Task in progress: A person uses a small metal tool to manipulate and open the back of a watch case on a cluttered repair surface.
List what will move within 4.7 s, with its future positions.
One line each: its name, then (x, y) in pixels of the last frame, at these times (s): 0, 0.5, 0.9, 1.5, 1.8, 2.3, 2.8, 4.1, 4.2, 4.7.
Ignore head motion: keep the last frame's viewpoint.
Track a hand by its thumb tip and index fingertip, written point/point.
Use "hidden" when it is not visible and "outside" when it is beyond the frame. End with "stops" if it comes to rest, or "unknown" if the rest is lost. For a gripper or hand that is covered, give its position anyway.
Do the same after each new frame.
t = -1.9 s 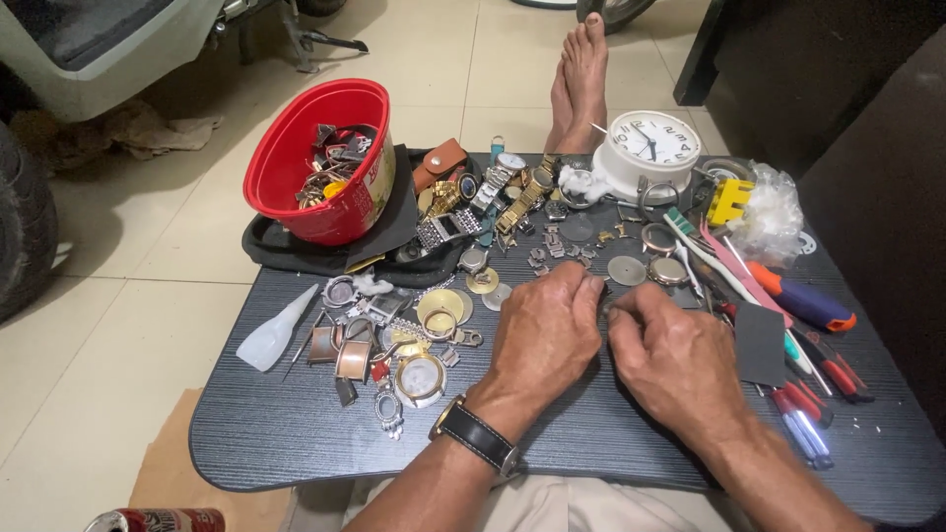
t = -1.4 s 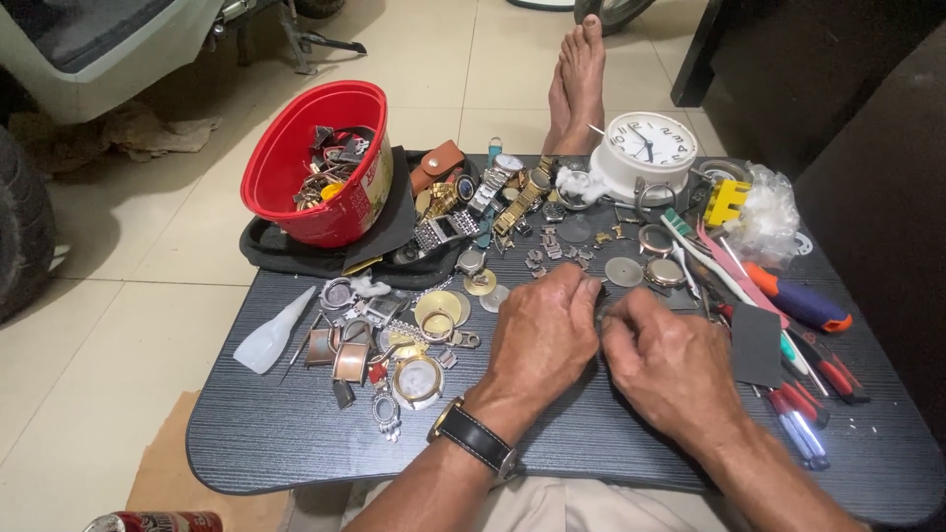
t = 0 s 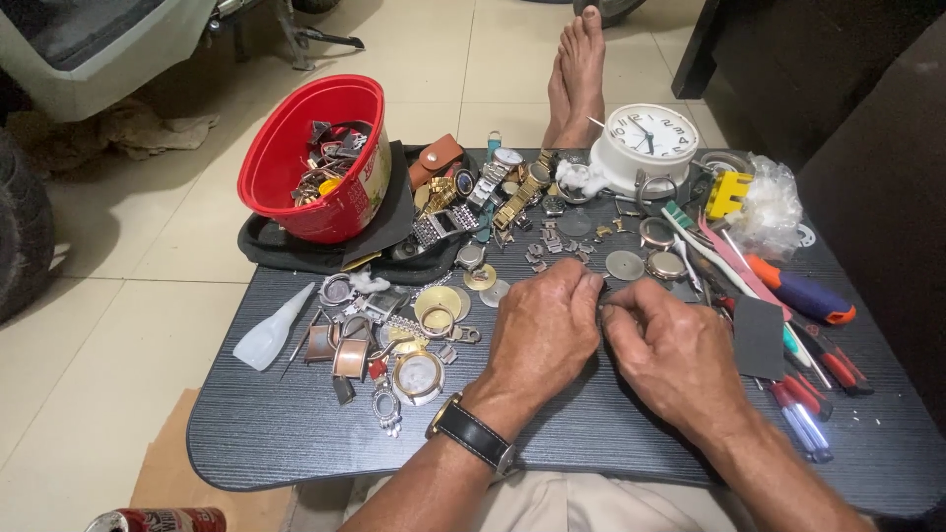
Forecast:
right hand: (613, 316)/(605, 315) (613, 315)/(602, 301) (618, 303)/(611, 295) (622, 294)/(615, 298) (617, 303)/(611, 308) (617, 300)/(616, 303) (616, 297)/(612, 299) (620, 291)/(622, 295) (614, 295)/(612, 301) (614, 301)/(612, 305)

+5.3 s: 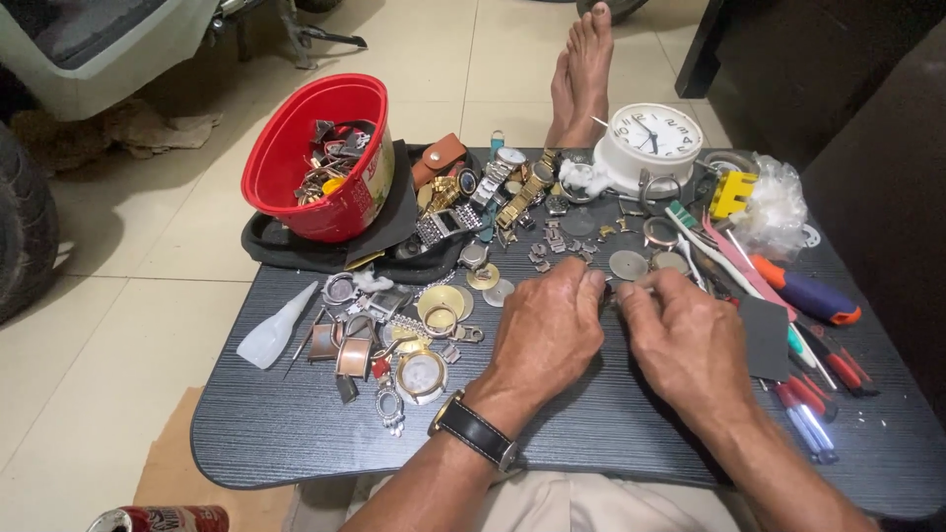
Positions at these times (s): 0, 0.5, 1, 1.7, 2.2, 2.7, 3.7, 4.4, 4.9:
left hand: (587, 272)/(590, 301) (590, 273)/(591, 301) (586, 272)/(595, 300) (598, 279)/(598, 304) (605, 276)/(592, 302) (601, 273)/(593, 303) (596, 270)/(600, 298) (596, 273)/(594, 292) (577, 273)/(596, 281)
right hand: (631, 294)/(628, 297) (628, 298)/(621, 304) (630, 297)/(622, 299) (620, 307)/(612, 311) (620, 306)/(612, 310) (615, 308)/(611, 310) (626, 302)/(620, 308) (617, 301)/(615, 293) (633, 297)/(626, 301)

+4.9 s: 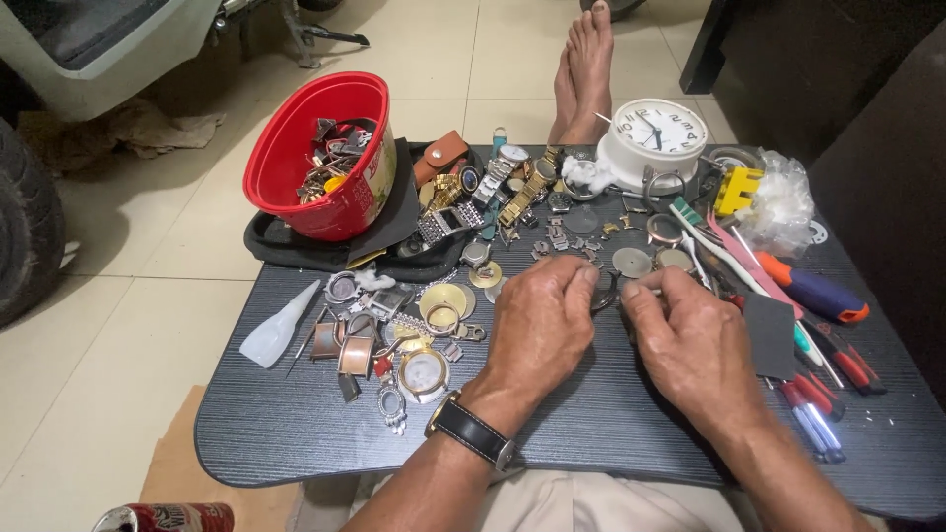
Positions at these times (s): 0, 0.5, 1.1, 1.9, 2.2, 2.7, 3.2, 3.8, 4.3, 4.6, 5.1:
small metal tool: hidden hidden hidden hidden hidden hidden (624, 305) (625, 302) (629, 298) (640, 294) (648, 291)
right hand: (634, 293)/(627, 297) (622, 292)/(616, 298) (626, 296)/(623, 299) (625, 301)/(622, 305) (644, 296)/(640, 300) (639, 299)/(636, 303) (626, 302)/(623, 307) (630, 300)/(631, 317) (616, 305)/(622, 305) (633, 310)/(628, 285) (642, 296)/(640, 296)

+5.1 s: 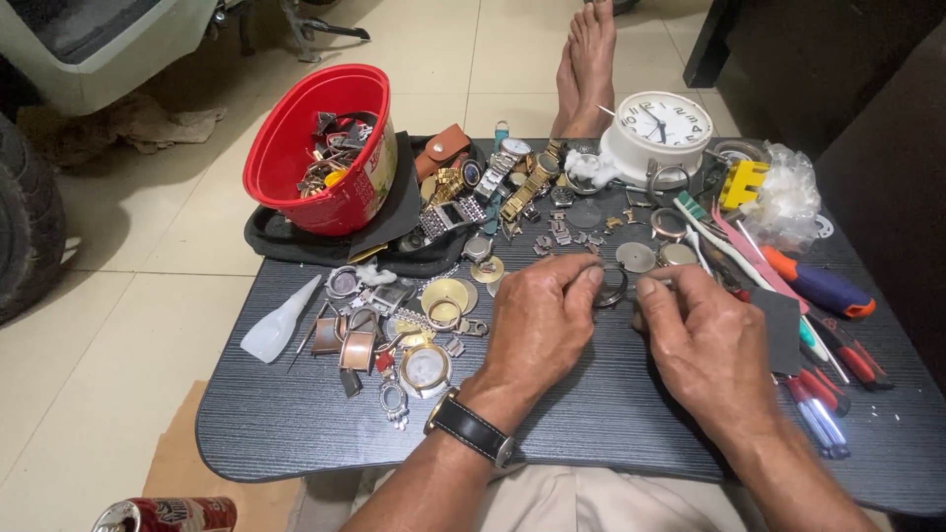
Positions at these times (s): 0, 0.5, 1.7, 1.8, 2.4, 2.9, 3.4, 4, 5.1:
small metal tool: (650, 285) (648, 287) (643, 286) (642, 285) (636, 293) (628, 296) (633, 295) (630, 301) (637, 292)
right hand: (645, 290)/(643, 290) (646, 293)/(645, 297) (643, 292)/(632, 292) (642, 291)/(631, 293) (631, 295)/(623, 297) (634, 297)/(624, 298) (634, 301)/(633, 303) (630, 305)/(630, 314) (641, 294)/(633, 296)

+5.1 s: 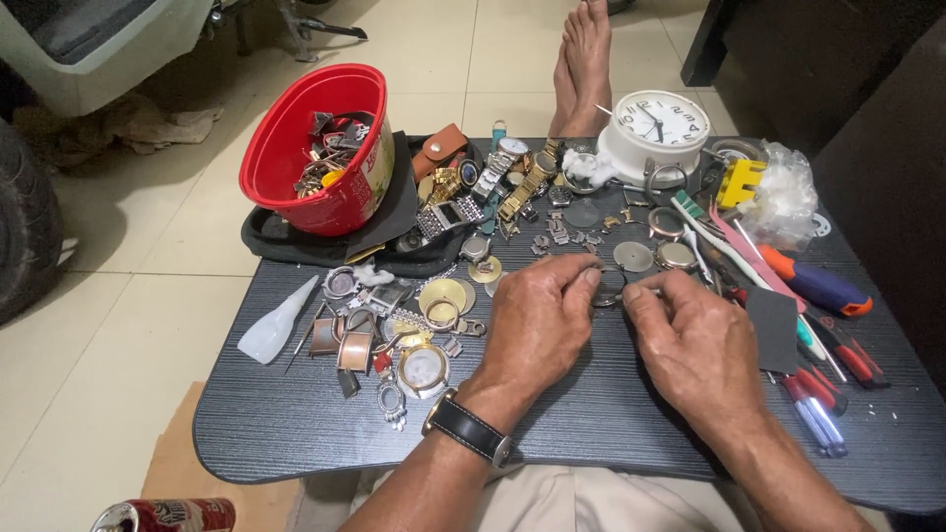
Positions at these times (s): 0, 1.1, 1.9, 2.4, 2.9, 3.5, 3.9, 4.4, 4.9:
right hand: (639, 295)/(631, 297) (634, 297)/(629, 301) (646, 294)/(642, 300) (640, 303)/(644, 311) (635, 305)/(643, 318) (624, 312)/(621, 313) (629, 295)/(625, 294) (640, 292)/(638, 300) (643, 302)/(643, 312)

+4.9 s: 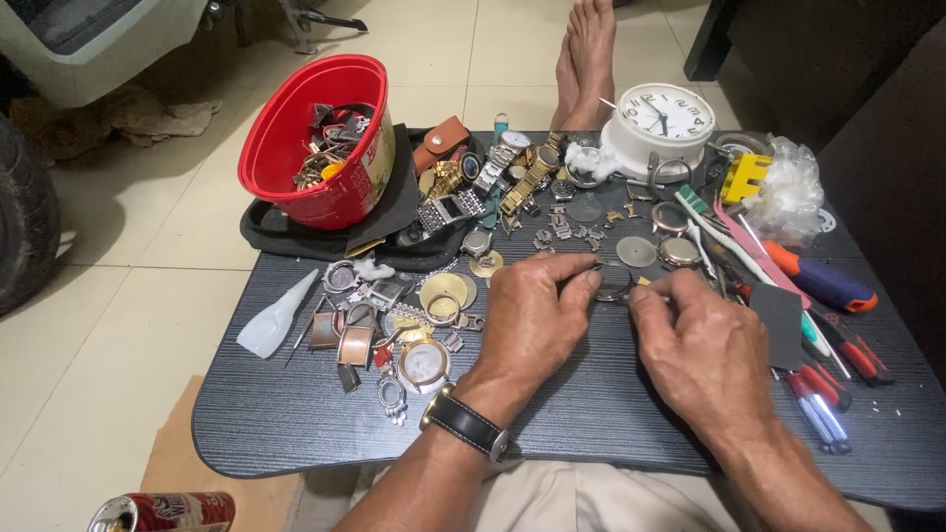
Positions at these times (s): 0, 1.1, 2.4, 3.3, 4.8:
right hand: (645, 295)/(645, 306) (643, 299)/(650, 318) (635, 307)/(640, 328) (646, 300)/(650, 316) (644, 305)/(645, 318)

